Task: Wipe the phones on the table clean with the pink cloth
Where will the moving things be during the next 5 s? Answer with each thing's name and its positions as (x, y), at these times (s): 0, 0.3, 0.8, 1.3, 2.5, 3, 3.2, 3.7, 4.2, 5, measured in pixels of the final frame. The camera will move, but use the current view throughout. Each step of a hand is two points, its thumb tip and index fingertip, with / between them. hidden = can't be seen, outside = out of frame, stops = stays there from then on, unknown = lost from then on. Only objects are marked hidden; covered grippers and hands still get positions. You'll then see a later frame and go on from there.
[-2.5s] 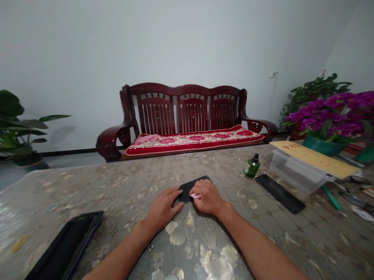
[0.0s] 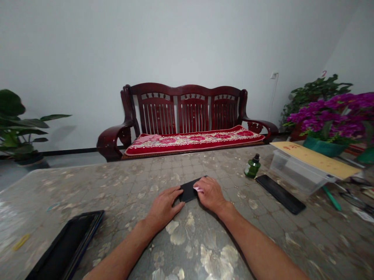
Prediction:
pink cloth: (199, 189) (198, 188) (201, 190) (195, 194) (207, 186) (208, 186) (209, 183) (211, 180) (213, 177) (208, 182)
left hand: (180, 202)/(183, 192) (180, 202)/(183, 192) (180, 203)/(183, 192) (180, 203)/(183, 192) (181, 202)/(183, 192) (181, 199)/(183, 187) (180, 200)/(185, 183) (183, 205)/(182, 190) (191, 196)/(180, 202) (190, 200)/(185, 200)
right hand: (200, 189)/(195, 190) (200, 187)/(195, 188) (204, 190)/(199, 190) (198, 193)/(193, 194) (210, 187)/(206, 187) (206, 187)/(201, 187) (206, 184)/(203, 183) (210, 180)/(206, 178) (213, 176)/(211, 171) (208, 175)/(207, 168)

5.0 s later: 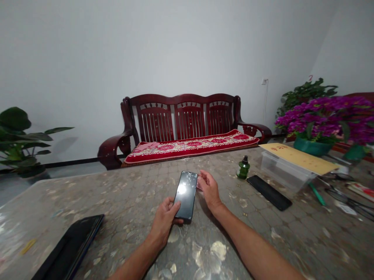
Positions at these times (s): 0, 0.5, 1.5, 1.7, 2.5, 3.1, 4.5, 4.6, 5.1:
black smartphone: (186, 196) (186, 190) (256, 183) (266, 188) (265, 189) (265, 189) (269, 191) stops
left hand: (183, 201)/(179, 202) (190, 214)/(186, 198) (181, 211)/(186, 206) (181, 210)/(186, 205) (180, 211)/(186, 205) (180, 211)/(186, 205) (179, 211)/(187, 204) (177, 209)/(185, 201) (118, 211)/(114, 192)
right hand: (200, 177)/(200, 171) (177, 194)/(191, 172) (253, 190)/(251, 170) (262, 189)/(261, 171) (255, 190)/(254, 173) (255, 190)/(256, 174) (200, 183)/(203, 176) (201, 184)/(201, 183) (204, 182)/(203, 182)

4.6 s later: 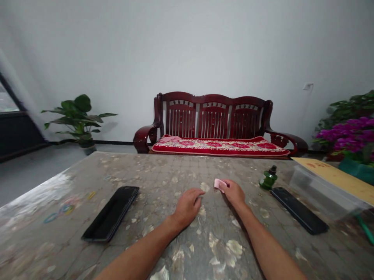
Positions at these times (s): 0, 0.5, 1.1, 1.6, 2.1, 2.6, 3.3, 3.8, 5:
pink cloth: (220, 184) (223, 183) (222, 184) (222, 184) (222, 184) (222, 183) (228, 181) (229, 181) (218, 189)
black smartphone: (111, 212) (111, 212) (116, 213) (117, 212) (117, 212) (119, 206) (208, 195) (219, 195) (206, 197)
left hand: (197, 200)/(205, 195) (150, 187)/(148, 171) (128, 202)/(122, 188) (126, 201)/(120, 189) (125, 201)/(118, 187) (125, 196)/(117, 185) (200, 203)/(204, 187) (212, 206)/(219, 192) (192, 208)/(195, 197)
right hand: (221, 183)/(220, 182) (224, 182)/(222, 182) (223, 182)/(221, 182) (223, 182)/(220, 182) (223, 182)/(220, 183) (223, 182)/(220, 182) (225, 178)/(225, 181) (226, 180)/(227, 183) (219, 190)/(215, 192)

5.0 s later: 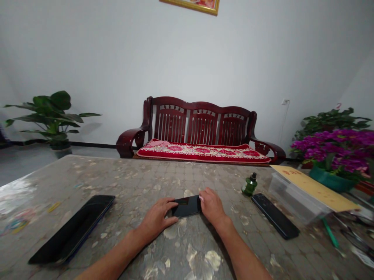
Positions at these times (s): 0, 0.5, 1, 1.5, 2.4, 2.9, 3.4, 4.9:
pink cloth: (201, 198) (196, 201) (195, 202) (197, 198) (195, 200) (194, 201) (195, 200) (185, 203)
left hand: (174, 219)/(177, 206) (174, 219)/(179, 206) (174, 218)/(179, 206) (174, 219)/(179, 206) (175, 220)/(179, 206) (176, 219)/(179, 206) (175, 219)/(179, 206) (173, 216)/(177, 196)
right hand: (203, 198)/(198, 201) (200, 200)/(195, 204) (198, 201)/(193, 204) (199, 199)/(194, 201) (196, 200)/(191, 203) (195, 202)/(189, 203) (197, 200)/(191, 202) (186, 203)/(181, 203)

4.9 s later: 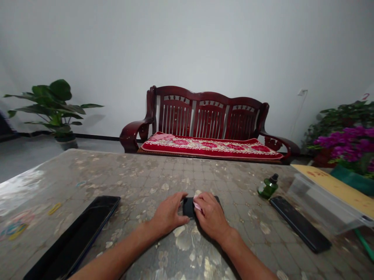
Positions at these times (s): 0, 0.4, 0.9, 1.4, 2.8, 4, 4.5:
pink cloth: (198, 206) (201, 206) (204, 207) (220, 208) (210, 214) (219, 197) (218, 197)
black smartphone: (195, 207) (197, 206) (199, 206) (202, 206) (201, 203) stops
left hand: (184, 219)/(187, 197) (185, 218)/(188, 195) (184, 216)/(188, 196) (185, 215)/(188, 197) (186, 214)/(188, 197) stops
right hand: (199, 206)/(192, 206) (202, 205)/(196, 206) (208, 208)/(203, 210) (224, 212)/(218, 215) (215, 219)/(209, 220) (222, 201)/(216, 202) (220, 200)/(213, 201)

